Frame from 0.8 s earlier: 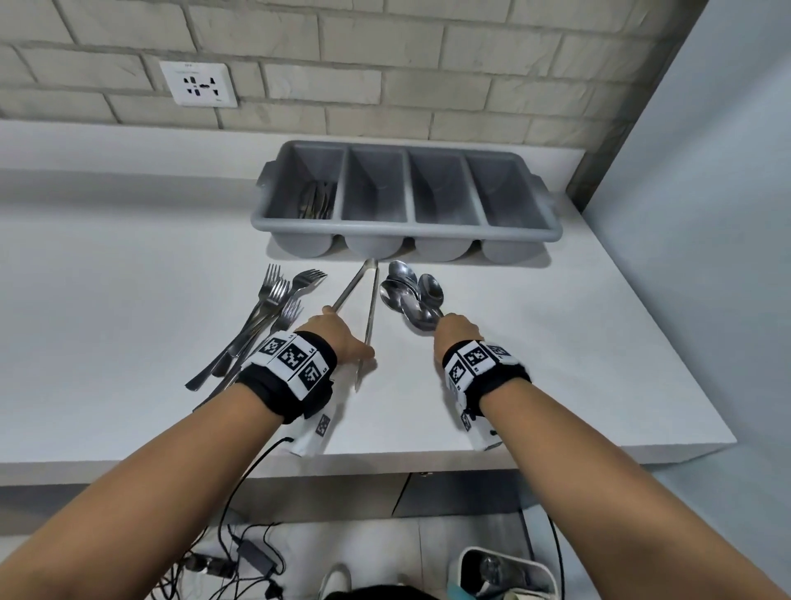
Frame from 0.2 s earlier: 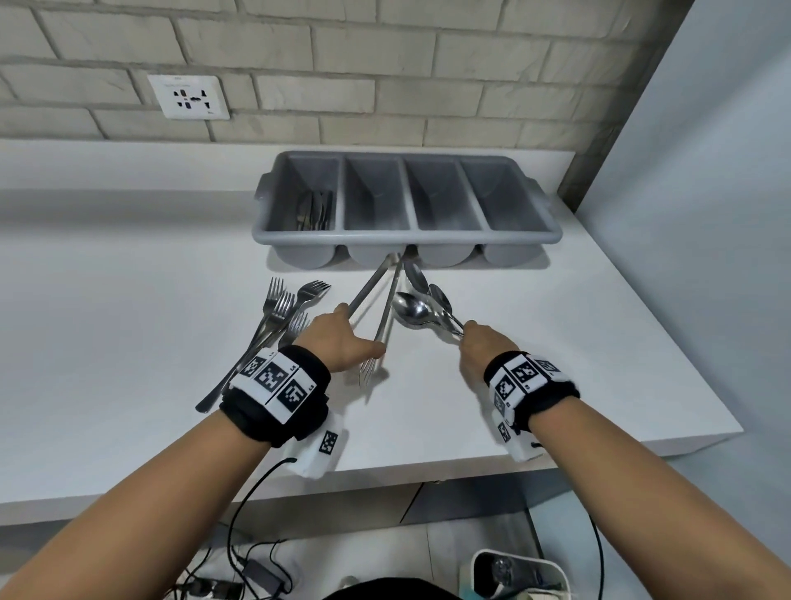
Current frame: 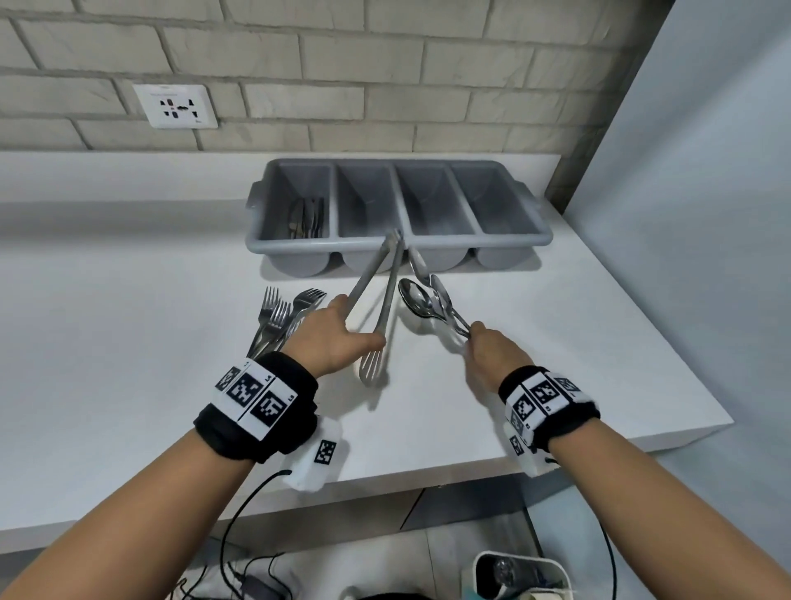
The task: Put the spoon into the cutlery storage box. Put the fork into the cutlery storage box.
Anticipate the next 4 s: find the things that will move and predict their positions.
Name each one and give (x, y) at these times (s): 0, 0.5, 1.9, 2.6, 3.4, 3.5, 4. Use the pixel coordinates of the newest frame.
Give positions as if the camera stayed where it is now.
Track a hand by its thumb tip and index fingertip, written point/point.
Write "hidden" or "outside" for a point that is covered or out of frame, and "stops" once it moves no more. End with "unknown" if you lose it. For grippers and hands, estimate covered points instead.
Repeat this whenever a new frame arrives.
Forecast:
bunch of metal spoons: (433, 297) (454, 187) (436, 193) (426, 218) stops
metal tongs: (374, 297) (375, 218) hidden (367, 215) stops
bunch of metal forks: (274, 327) (274, 327) (274, 327) (274, 327) (286, 326) (291, 325) (301, 319)
left hand: (383, 336)/(354, 315) (395, 187)/(386, 214) (427, 197)/(420, 204) (330, 225)/(327, 220) (262, 363)/(258, 356) (263, 353)/(261, 351) (264, 351)/(267, 344)
right hand: (474, 351)/(474, 345) (475, 226)/(473, 238) (438, 211)/(438, 219) (378, 223)/(374, 209) (295, 339)/(288, 302) (300, 336)/(299, 303) (322, 321)/(321, 308)

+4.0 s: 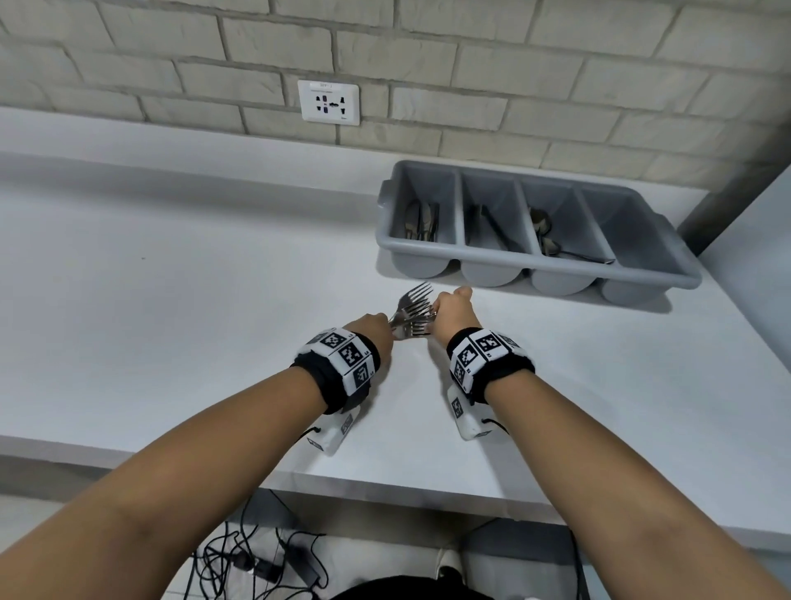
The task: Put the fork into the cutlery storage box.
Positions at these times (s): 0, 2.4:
bunch of metal spoons: (549, 241) (553, 216)
bunch of metal forks: (408, 319) (613, 233)
left hand: (380, 345)/(381, 338) (569, 244)/(551, 249)
right hand: (435, 326)/(435, 313) (633, 243)/(618, 256)

